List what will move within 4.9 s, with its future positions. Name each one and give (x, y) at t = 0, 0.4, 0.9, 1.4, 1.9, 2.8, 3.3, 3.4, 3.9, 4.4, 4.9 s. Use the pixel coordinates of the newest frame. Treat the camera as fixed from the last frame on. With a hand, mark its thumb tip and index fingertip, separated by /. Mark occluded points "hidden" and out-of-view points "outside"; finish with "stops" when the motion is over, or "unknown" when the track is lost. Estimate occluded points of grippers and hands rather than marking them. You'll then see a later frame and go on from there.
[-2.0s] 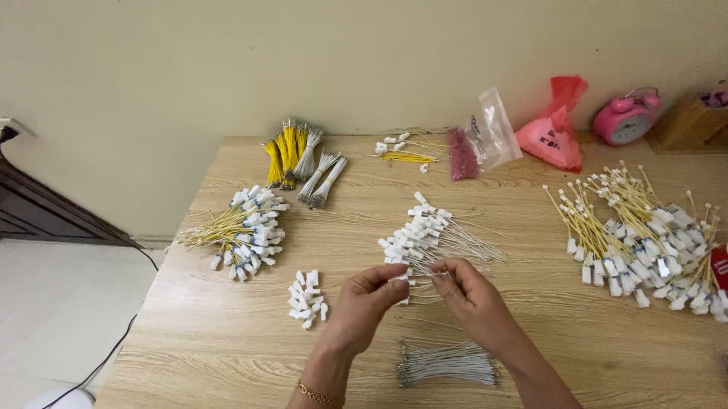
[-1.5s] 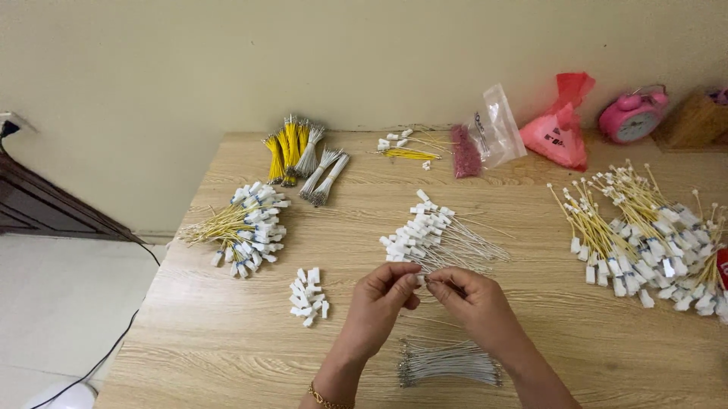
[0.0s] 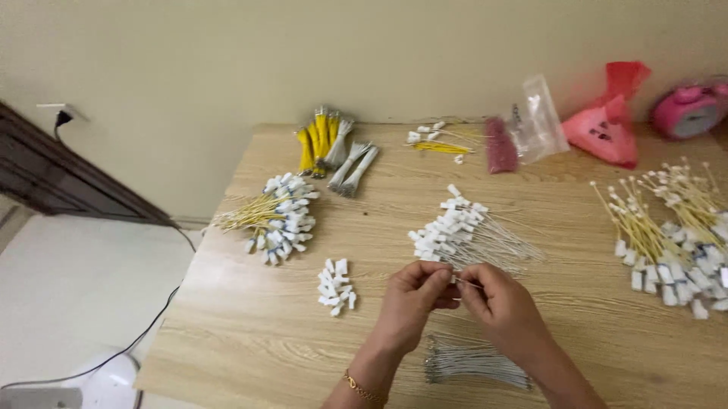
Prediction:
white plastic connector: (453, 277) (436, 262) hidden hidden hidden hidden hidden hidden hidden hidden hidden
few thin grey wires: (475, 285) (465, 266) (473, 270) (488, 279) (475, 287) (469, 284) (461, 277) (455, 268) hidden hidden hidden
thin grey wire: hidden hidden hidden hidden hidden hidden hidden hidden (442, 314) (458, 285) (475, 285)
left hand: (440, 272)/(446, 273) (376, 262)/(361, 243) (347, 260)/(340, 260) (383, 254)/(378, 246) (423, 269)/(424, 255) (425, 269)/(425, 262) (424, 271)/(421, 257) (405, 272)/(396, 254) (347, 299)/(348, 298) (344, 309)/(346, 302) (353, 315)/(360, 297)
right hand: (461, 286)/(464, 280) (454, 267)/(453, 268) (468, 275)/(467, 267) (467, 282)/(466, 279) (460, 287)/(463, 282) (457, 286)/(460, 277) (446, 278)/(451, 273) (444, 269)/(445, 265) (438, 316)/(444, 311) (453, 288)/(458, 288) (462, 288)/(463, 282)

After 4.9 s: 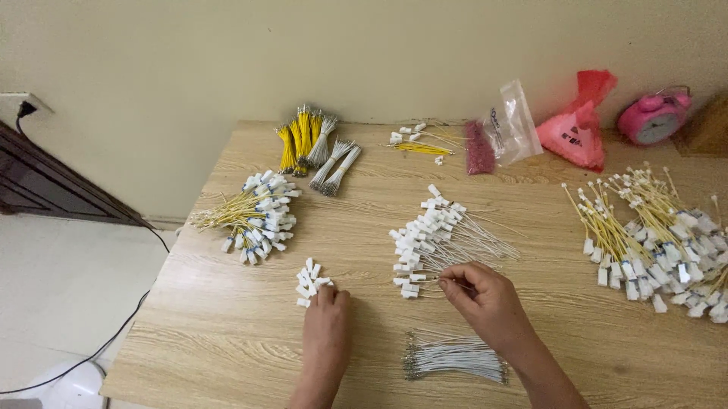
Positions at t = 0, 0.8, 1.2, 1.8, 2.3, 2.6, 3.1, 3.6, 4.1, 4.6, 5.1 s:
white plastic connector: hidden hidden hidden hidden hidden hidden hidden hidden (428, 281) (415, 278) (413, 270)
thin grey wire: (456, 282) (450, 285) (448, 285) (437, 286) (437, 267) hidden hidden hidden hidden hidden hidden
few thin grey wires: hidden hidden hidden hidden hidden hidden (434, 336) (451, 286) (456, 287) stops
left hand: (337, 316)/(343, 298) (407, 272)/(410, 262) (409, 275)/(411, 266) (408, 278)/(408, 271) (380, 261)/(369, 245) (315, 263)/(305, 271) (323, 269)/(321, 261) (412, 281)/(416, 271) (425, 286)/(429, 277) (418, 283)/(422, 267) (409, 272)/(410, 258)
right hand: (444, 285)/(445, 279) (435, 288)/(440, 280) (436, 288)/(439, 279) (427, 286)/(429, 282) (427, 268)/(428, 265) (427, 293)/(432, 290) (432, 337)/(440, 340) (440, 293)/(436, 285) (439, 289)/(437, 285) (447, 285)/(443, 284) (441, 291)/(442, 291)

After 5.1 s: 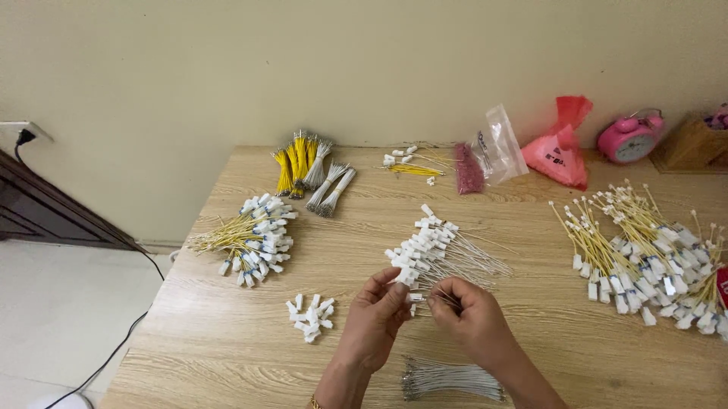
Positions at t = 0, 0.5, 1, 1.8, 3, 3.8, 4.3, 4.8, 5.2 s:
white plastic connector: (404, 285) (412, 293) (416, 295) (401, 273) hidden hidden hidden hidden hidden
few thin grey wires: (448, 299) (441, 301) (437, 302) (424, 276) (443, 294) (448, 298) (445, 294) (448, 299) (442, 297)
left hand: (400, 287)/(400, 273) (402, 288)/(405, 285) (406, 290)/(406, 289) (324, 283)/(308, 268) (414, 287)/(419, 290) (403, 286)/(413, 280) (396, 283)/(405, 271) (407, 289)/(417, 282) (408, 290)/(417, 285)
right hand: (431, 305)/(432, 305) (427, 306)/(429, 301) (423, 305)/(426, 299) (417, 279)/(412, 272) (437, 289)/(432, 297) (433, 300)/(431, 294) (433, 297)/(435, 292) (430, 300)/(432, 298) (427, 299)/(429, 298)

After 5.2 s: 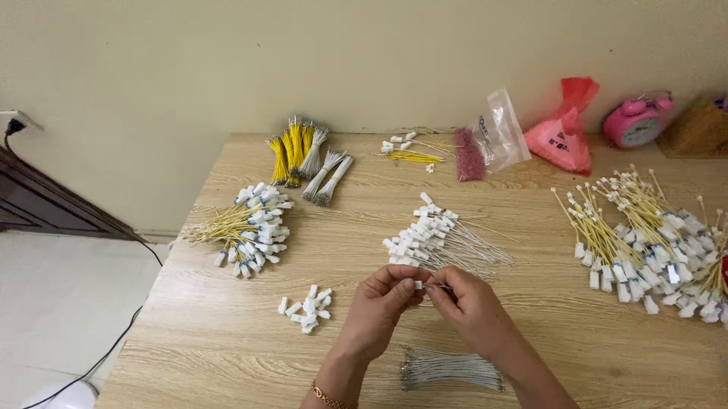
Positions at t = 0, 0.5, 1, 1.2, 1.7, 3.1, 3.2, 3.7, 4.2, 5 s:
white plastic connector: (419, 284) (405, 267) hidden hidden hidden hidden hidden hidden hidden hidden
white plastic connector: (282, 304) (282, 304) (330, 297) (351, 293) (407, 284) (416, 285) (415, 285) (409, 283) hidden hidden
few thin grey wires: (444, 287) (431, 268) (444, 258) (447, 273) (451, 289) (448, 289) (447, 289) (437, 286) hidden hidden
left hand: (410, 280)/(418, 275) (370, 272)/(362, 250) (289, 311)/(292, 296) (290, 302)/(291, 293) (412, 290)/(404, 258) (414, 292)/(408, 262) (413, 292)/(407, 261) (407, 290)/(400, 259) (302, 294)/(300, 282) (341, 299)/(332, 285)
right hand: (428, 289)/(430, 288) (424, 271)/(419, 269) (434, 272)/(443, 255) (437, 277)/(441, 268) (434, 292)/(437, 286) (435, 292)/(439, 288) (433, 293)/(437, 289) (423, 289)/(430, 286) (423, 335)/(431, 336) (430, 364)/(436, 361)

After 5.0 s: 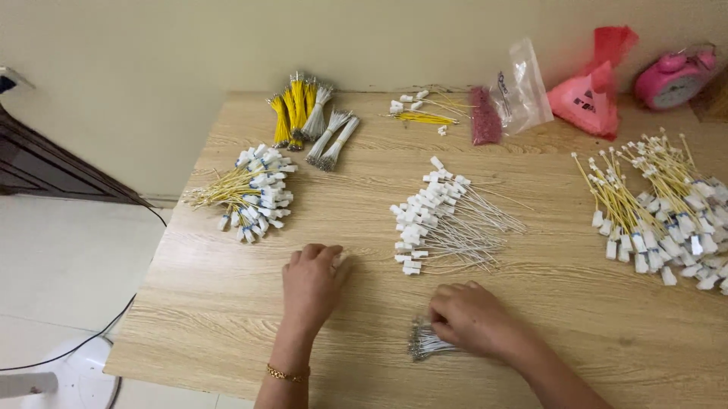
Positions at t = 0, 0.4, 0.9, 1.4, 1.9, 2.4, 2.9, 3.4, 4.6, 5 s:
white plastic connector: hidden hidden hidden (390, 234) (419, 246) (424, 255) (425, 258) (432, 257) hidden hidden
white plastic connector: hidden hidden hidden hidden (336, 258) (336, 258) (336, 258) (336, 258) hidden (432, 253)
small bunch of grey wires: (432, 319) (455, 271) (464, 264) (465, 255) (461, 251) (467, 256) (460, 260) (458, 262) (461, 253) (463, 255)
left hand: (346, 263)/(337, 249) (348, 265)/(342, 257) (348, 265)/(343, 255) (390, 242)/(392, 234) (416, 252)/(426, 232) (411, 251)/(428, 246) (409, 249)/(426, 249) (420, 252)/(430, 252) (426, 256)/(432, 251) (427, 255)/(432, 254)
right hand: (435, 328)/(441, 326) (448, 279)/(443, 268) (447, 271)/(444, 268) (447, 262)/(445, 258) (446, 256)/(447, 246) (450, 262)/(454, 252) (442, 267)/(448, 259) (444, 266)/(448, 258) (446, 259)/(448, 256) (443, 258)/(440, 257)

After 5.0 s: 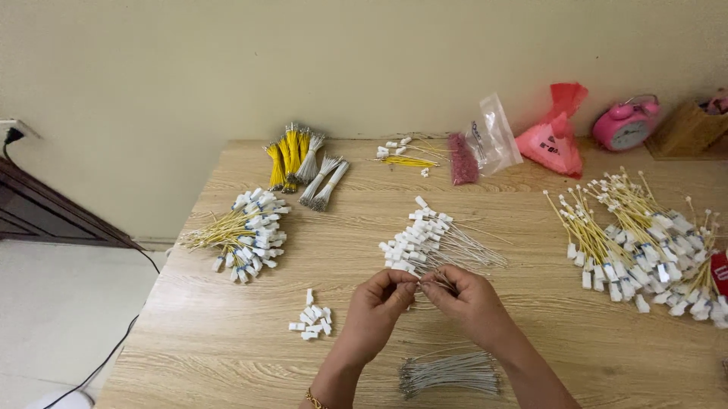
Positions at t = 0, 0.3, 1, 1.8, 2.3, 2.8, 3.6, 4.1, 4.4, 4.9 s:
white plastic connector: (414, 284) (411, 283) (413, 283) (412, 263) hidden hidden hidden hidden hidden hidden
white plastic connector: (309, 297) (309, 297) (309, 297) hidden hidden (414, 279) (411, 283) (414, 281) (413, 277) hidden
small bunch of grey wires: (445, 285) (446, 284) (440, 288) (437, 267) (445, 278) (444, 284) (440, 286) (438, 287) (436, 281) (432, 267)
left hand: (411, 286)/(416, 285) (404, 280)/(410, 273) (403, 280)/(409, 275) (320, 289)/(301, 287) (372, 279)/(373, 274) (409, 281)/(415, 278) (401, 281)/(407, 278) (401, 279)/(408, 277) (405, 278)/(409, 276) (337, 309)/(325, 299)
right hand: (426, 288)/(424, 288) (429, 289)/(430, 285) (426, 293)/(429, 287) (435, 272)/(429, 261) (428, 282)/(428, 279) (426, 290)/(426, 282) (424, 293)/(426, 284) (423, 289)/(427, 282) (423, 282)/(424, 280) (427, 272)/(432, 264)

